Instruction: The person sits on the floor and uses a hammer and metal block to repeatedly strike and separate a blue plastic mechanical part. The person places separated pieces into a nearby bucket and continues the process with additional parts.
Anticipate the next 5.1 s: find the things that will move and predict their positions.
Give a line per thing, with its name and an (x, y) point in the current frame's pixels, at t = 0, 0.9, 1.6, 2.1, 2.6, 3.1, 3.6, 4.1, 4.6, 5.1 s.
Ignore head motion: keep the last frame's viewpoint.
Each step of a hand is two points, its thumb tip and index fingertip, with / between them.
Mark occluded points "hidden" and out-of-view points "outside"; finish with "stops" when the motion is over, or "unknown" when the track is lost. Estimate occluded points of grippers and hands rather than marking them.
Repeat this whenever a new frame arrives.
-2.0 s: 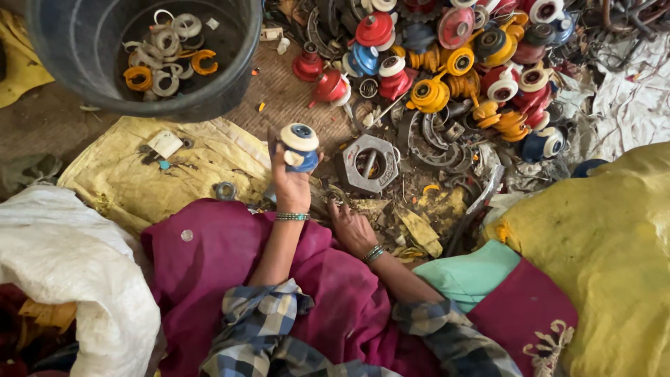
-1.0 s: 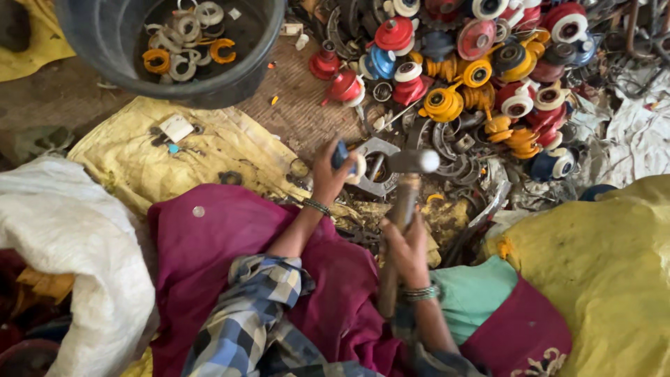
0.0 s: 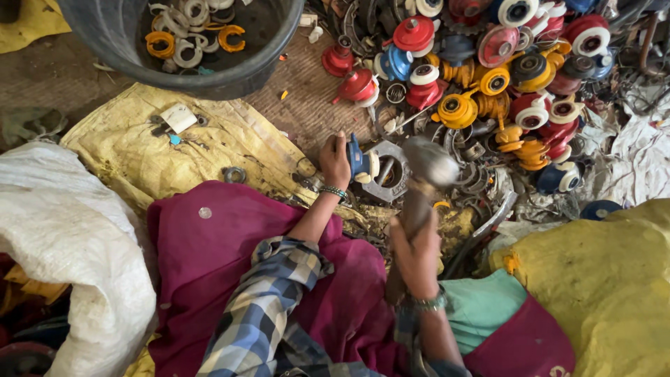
wooden-handled hammer: (421, 194) (406, 185) (464, 181) (435, 182) (410, 181) (397, 182) (403, 177) (552, 178) (508, 167) (437, 179)
white plastic collar ring: (373, 164) (373, 162) (371, 162) (370, 161) (370, 159) (366, 153) (368, 156) (371, 158) (374, 158) (368, 152)
left hand: (341, 132)/(345, 146) (345, 131)/(347, 140) (340, 132)/(343, 144) (339, 128)/(342, 140) (339, 129)/(341, 138) (335, 128)/(337, 136) (335, 128)/(338, 135) (338, 129)/(340, 137) (341, 128)/(343, 137) (336, 122)/(338, 131)
right hand: (392, 222)/(411, 209) (391, 222)/(406, 213) (428, 214)/(443, 206) (409, 219)/(421, 209) (392, 210)/(405, 206) (379, 199)/(399, 186) (388, 200)/(399, 188) (467, 214)/(471, 204) (461, 208)/(470, 197) (418, 208)/(421, 204)

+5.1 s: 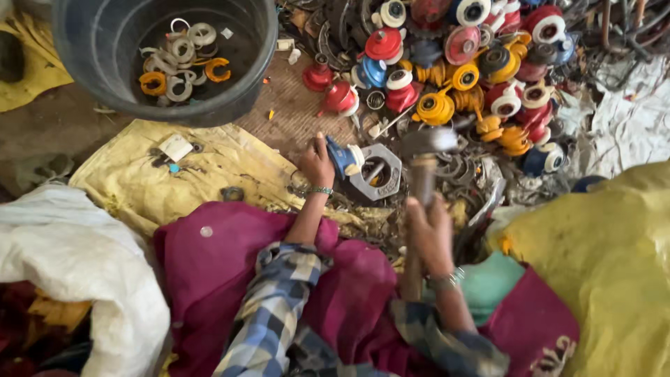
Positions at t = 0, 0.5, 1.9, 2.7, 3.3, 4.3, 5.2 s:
blue gas regulator body: (341, 158) (347, 159) (328, 163) (347, 159) stops
wooden-handled hammer: (423, 173) (385, 179) (384, 193) (398, 194) (488, 150) (419, 168) (518, 147)
left hand: (322, 133)/(325, 141) (330, 133)/(331, 140) (326, 142)/(325, 144) (334, 136)/(340, 147) (341, 141)/(345, 147) (337, 140)/(344, 147) (332, 140)/(339, 152)
right hand: (409, 202)/(411, 199) (384, 198)/(392, 196) (374, 200)/(376, 208) (384, 205)/(389, 210) (440, 186)/(439, 184) (405, 202)/(407, 202) (473, 184)/(479, 176)

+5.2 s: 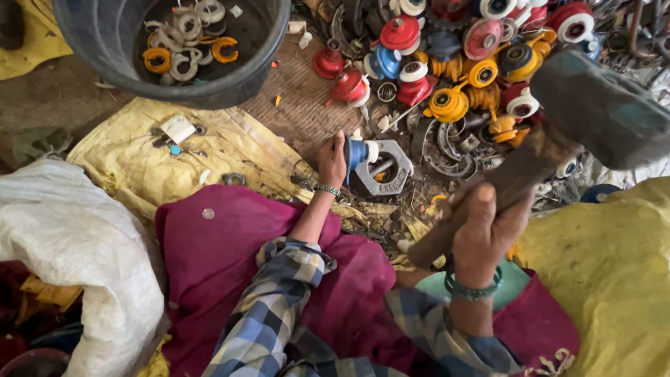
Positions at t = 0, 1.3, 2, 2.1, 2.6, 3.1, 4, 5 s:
blue gas regulator body: (355, 153) (364, 185) (335, 156) (340, 162) (358, 171) (339, 162) (375, 170) (328, 172)
wooden-handled hammer: (539, 155) (389, 228) stops
white plastic collar ring: (372, 151) (380, 187) (399, 184) (398, 184) (413, 192) (407, 181) hidden hidden
left hand: (340, 131)/(346, 144) (353, 151)/(364, 162) (311, 128)/(323, 137) (319, 131)/(333, 141) (349, 143)/(352, 148) (319, 135)/(333, 136) (386, 162)/(383, 155) (332, 144)/(323, 152)
right hand: (486, 189)/(493, 182) (367, 198)/(380, 167) (405, 186)/(402, 176) (415, 184)/(400, 176) (438, 183)/(411, 175) (426, 159)/(409, 155) (449, 185)/(467, 171) (381, 208)/(382, 209)

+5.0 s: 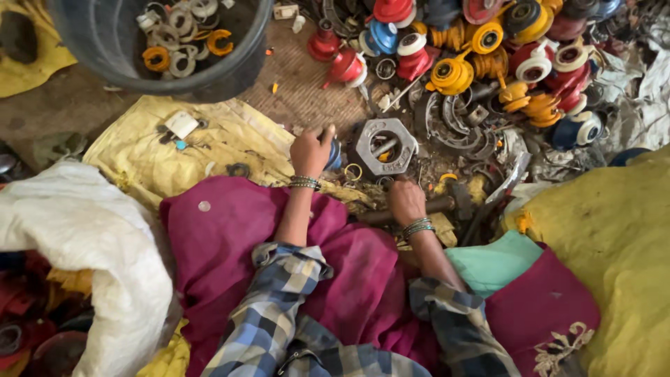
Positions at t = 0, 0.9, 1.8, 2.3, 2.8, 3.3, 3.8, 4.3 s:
blue gas regulator body: (331, 155) (303, 158) (303, 158) (303, 158) (303, 158) (318, 159) (358, 161) (376, 163)
small brass ring: (353, 172) hidden (378, 165) (364, 160) hidden hidden hidden hidden
left hand: (335, 127)/(328, 136) (375, 159)/(374, 156) (372, 162)/(378, 154) (364, 150)/(367, 144) outside (314, 167)/(316, 140) (354, 177)/(361, 143) (373, 154)/(370, 143)
right hand: (392, 190)/(393, 191) (399, 159)/(401, 166) (383, 167)/(378, 162) (391, 161)/(385, 155) (388, 158)/(383, 154) (388, 163)/(385, 158) (381, 161)/(375, 157) (391, 156)/(383, 157)

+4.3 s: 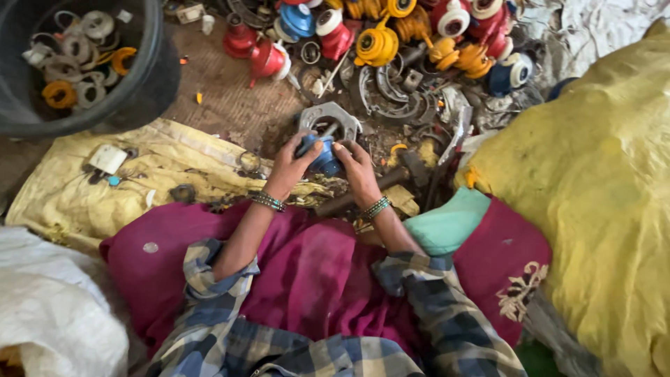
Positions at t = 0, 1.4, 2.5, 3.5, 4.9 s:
blue gas regulator body: (322, 155) (305, 135) (310, 133) (305, 131) (306, 128)
long curved metal blade: (451, 145) (457, 135) (328, 119) (346, 142) (400, 84)
left hand: (319, 145)/(315, 135) (301, 111)/(298, 120) (296, 109)/(294, 126) (295, 102)/(297, 128) (294, 102)/(296, 126)
right hand: (337, 144)/(330, 146) (440, 133)/(447, 140) (355, 175)/(366, 164) (370, 192)/(374, 176) (410, 193)/(420, 178)

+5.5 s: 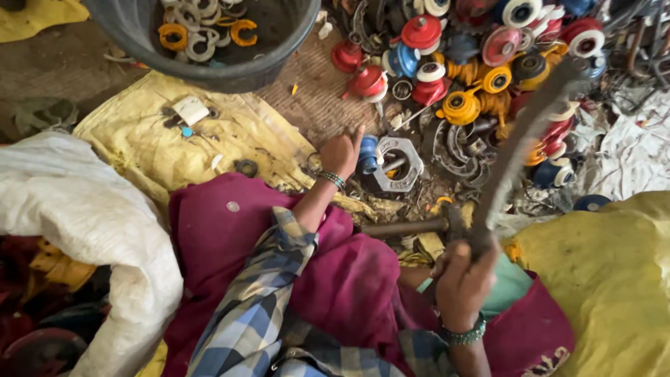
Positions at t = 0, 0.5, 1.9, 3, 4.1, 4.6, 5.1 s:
long curved metal blade: (510, 157) (467, 171) (514, 145) (405, 184) (447, 139) (529, 98) (427, 168)
left hand: (363, 127)/(351, 142) (362, 128)/(350, 136) (363, 127)/(354, 132) (363, 133)/(347, 138) (374, 158)/(363, 122) (366, 163)/(362, 124) (360, 163)/(360, 126)
right hand: (458, 251)/(468, 239) (446, 244)/(455, 236) (446, 243)/(457, 234) (400, 237)/(406, 233) (422, 203)/(428, 197) (457, 197)/(471, 189) (416, 214)/(421, 217)

